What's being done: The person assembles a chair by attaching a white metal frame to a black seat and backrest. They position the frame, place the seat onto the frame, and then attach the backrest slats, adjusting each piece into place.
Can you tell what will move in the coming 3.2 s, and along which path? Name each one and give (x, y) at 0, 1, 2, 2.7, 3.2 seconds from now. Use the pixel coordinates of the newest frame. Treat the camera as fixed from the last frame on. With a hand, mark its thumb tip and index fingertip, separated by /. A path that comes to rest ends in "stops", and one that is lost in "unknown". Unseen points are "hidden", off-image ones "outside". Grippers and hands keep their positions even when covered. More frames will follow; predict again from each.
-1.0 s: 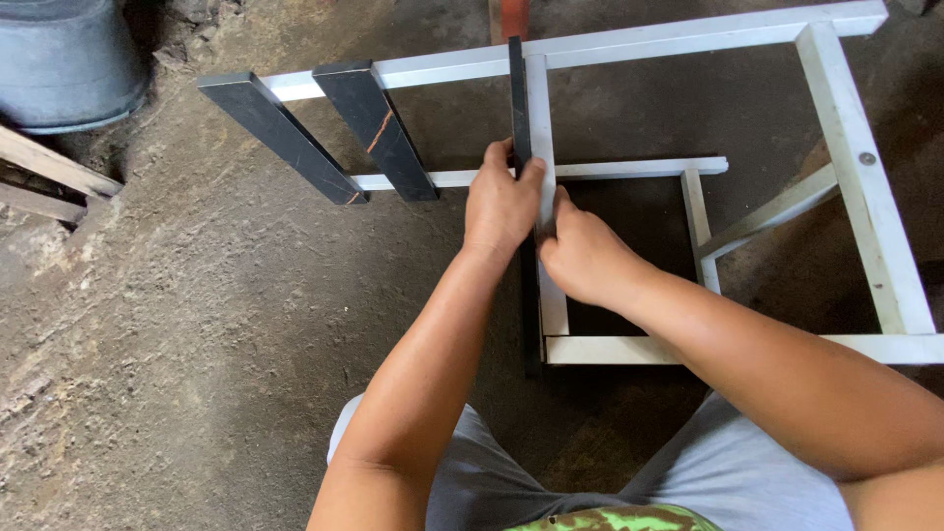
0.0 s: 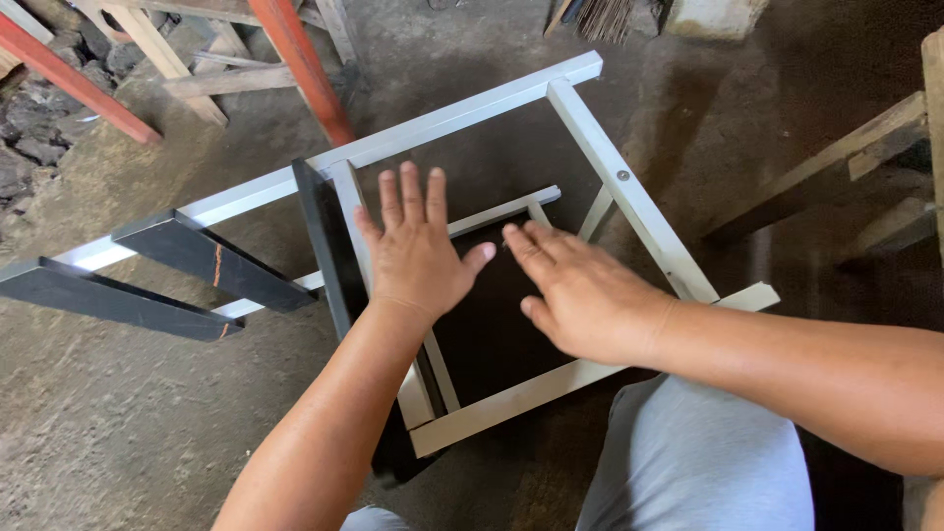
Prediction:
left hand: (489, 249)/(429, 170) (349, 255)/(283, 220) (303, 270)/(227, 236) (318, 263)/(251, 230) (327, 263)/(262, 225)
right hand: (527, 299)/(513, 221) (353, 301)/(329, 218) (330, 292)/(311, 211) (345, 288)/(332, 214) (341, 293)/(327, 218)

